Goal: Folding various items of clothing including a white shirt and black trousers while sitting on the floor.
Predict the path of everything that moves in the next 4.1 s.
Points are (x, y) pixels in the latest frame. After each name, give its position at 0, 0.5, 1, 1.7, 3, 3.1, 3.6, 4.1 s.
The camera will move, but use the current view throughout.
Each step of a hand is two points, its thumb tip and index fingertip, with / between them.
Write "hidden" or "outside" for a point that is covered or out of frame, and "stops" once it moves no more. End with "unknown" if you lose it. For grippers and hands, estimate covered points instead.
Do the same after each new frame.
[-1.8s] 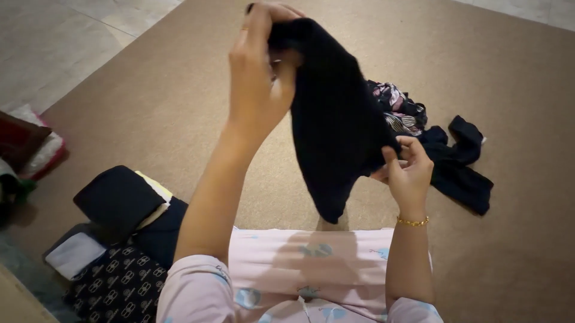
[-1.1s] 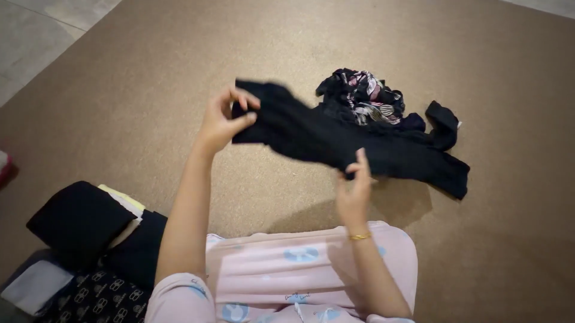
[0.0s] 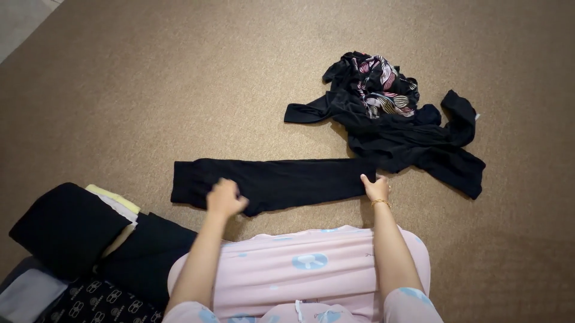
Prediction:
black trousers: (274, 184) (277, 190) (281, 190) (285, 190) (288, 193) (290, 194) (278, 189) (278, 188)
left hand: (243, 200)/(235, 192) (247, 215)/(251, 209) (252, 197)/(250, 185) (232, 181)/(221, 164) (239, 191)/(228, 172) (253, 197)/(245, 179) (248, 213)/(249, 205) (247, 195)/(250, 193)
right hand: (362, 173)/(380, 173) (369, 180)/(381, 180) (365, 177)/(379, 183) (380, 181)/(381, 177) (354, 181)/(360, 165) (358, 183)/(365, 165) (369, 188)/(379, 187) (365, 189)/(381, 186)

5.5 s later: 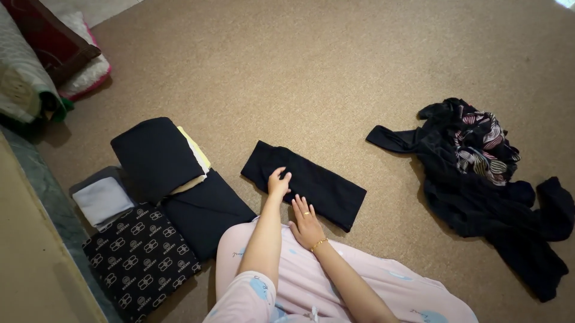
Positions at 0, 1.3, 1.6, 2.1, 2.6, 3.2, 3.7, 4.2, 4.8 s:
black trousers: (305, 184) (301, 177) (301, 177) (306, 180) (336, 169) (332, 164) (335, 160) (333, 166) (332, 167)
left hand: (291, 174)/(285, 169) (270, 164)/(245, 154) (265, 163)/(239, 172) (285, 148)/(279, 142) (316, 159)/(303, 150) (315, 206)/(308, 197) (325, 211)/(327, 187) (320, 204)/(329, 188) (319, 191)/(318, 185)
right hand: (289, 223)/(294, 199) (310, 225)/(316, 213) (344, 210)/(350, 209) (329, 218)/(332, 215) (339, 224)/(344, 224) (344, 213)/(348, 208) (391, 213)/(400, 209) (335, 220)/(334, 193) (344, 204)/(344, 196)

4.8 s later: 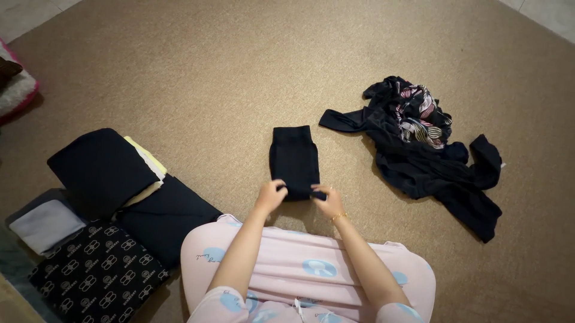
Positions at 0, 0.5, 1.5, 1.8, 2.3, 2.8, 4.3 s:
black trousers: (296, 164) (294, 161) (295, 163) (297, 168) (300, 165) (303, 166) (277, 205)
left hand: (286, 190)/(286, 184) (275, 173)/(272, 169) (284, 190)/(290, 174) (286, 174)/(281, 167) (282, 161)/(274, 160) (282, 158)/(279, 162) (279, 213)/(265, 184)
right hand: (313, 199)/(312, 191) (312, 167)/(317, 171) (314, 189)/(303, 172) (319, 181)/(315, 173) (316, 157)/(323, 157) (291, 166)/(289, 150) (295, 179)/(280, 182)

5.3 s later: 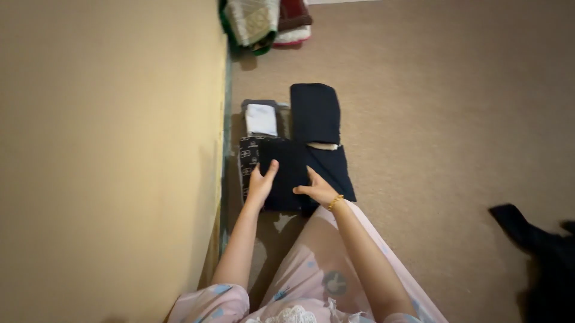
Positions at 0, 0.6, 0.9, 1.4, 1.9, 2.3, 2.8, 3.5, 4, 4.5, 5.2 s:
black trousers: (285, 174) (266, 163) (270, 165) (264, 168) (270, 173) stops
black long-sleeved top: (559, 287) (559, 287) (559, 287) (559, 287) (559, 287) outside outside (471, 282) (505, 303) (509, 282) (540, 298)
left hand: (275, 160)/(274, 160) (256, 149)/(243, 148) (280, 158)/(274, 140) (287, 162)/(282, 143) (388, 259)/(397, 227) (379, 268)/(394, 238) (391, 272)/(403, 234) (411, 240)/(415, 235) (428, 278)/(449, 271) (422, 194)/(434, 188) (464, 191)/(468, 186)
right hand: (294, 189)/(307, 168) (275, 183)/(286, 166) (275, 182)/(286, 167) (325, 225)/(322, 209) (413, 281)/(409, 278) (486, 312)/(491, 308) (499, 309)/(501, 302) (485, 297)/(488, 287) (515, 284)/(508, 261) outside outside

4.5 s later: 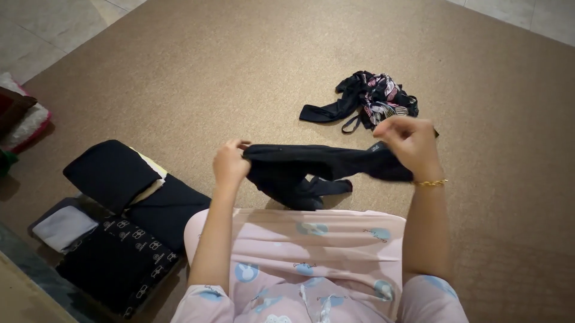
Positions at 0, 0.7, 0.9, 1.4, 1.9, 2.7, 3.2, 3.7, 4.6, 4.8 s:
black long-sleeved top: (305, 170) (309, 170) (310, 166) (311, 208) (285, 161) (281, 159) (278, 168) (291, 176) (320, 180) (320, 185)
left hand: (247, 154)/(249, 144) (238, 140)/(234, 135) (245, 146)/(246, 130) (261, 208)/(272, 185) (254, 139)/(235, 120) (275, 187)/(274, 179) (266, 142)/(265, 138) (251, 131)/(252, 125) (310, 191)/(310, 170) (291, 183)/(288, 176)
right hand: (382, 117)/(381, 126) (440, 140)/(440, 140) (433, 140)/(436, 133) (374, 229)/(360, 200) (326, 148)/(338, 130) (321, 186)/(325, 184) (303, 190)/(312, 175) (358, 162)/(354, 157) (361, 156)/(353, 152) (374, 156)/(367, 153)

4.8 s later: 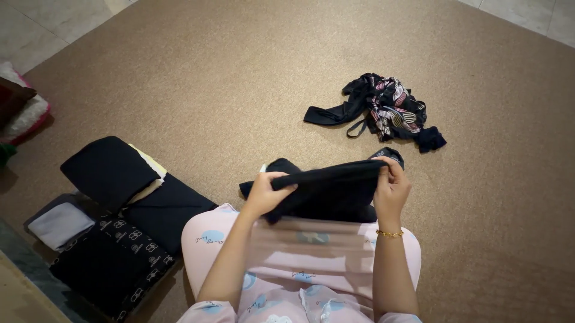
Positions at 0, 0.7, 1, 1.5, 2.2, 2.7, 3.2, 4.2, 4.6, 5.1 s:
black long-sleeved top: (323, 191) (304, 195) (306, 197) (308, 191) (311, 194) (318, 189) (327, 199) (320, 198) (322, 206) (316, 217)
left hand: (293, 186)/(290, 179) (308, 208)/(302, 205) (303, 198)/(288, 200) (314, 210)/(316, 192) (302, 203)/(302, 198) (316, 206)/(312, 200) (320, 204)/(310, 179) (308, 183)/(307, 183) (227, 136)/(236, 143) (303, 198)/(299, 167)
right hand: (380, 164)/(373, 161) (316, 210)/(322, 210) (327, 200)/(325, 199) (316, 213)/(316, 193) (342, 201)/(338, 194) (346, 201)/(348, 195) (348, 207)/(337, 196) (348, 204)/(348, 196) (416, 203)/(418, 191) (323, 192)/(318, 180)

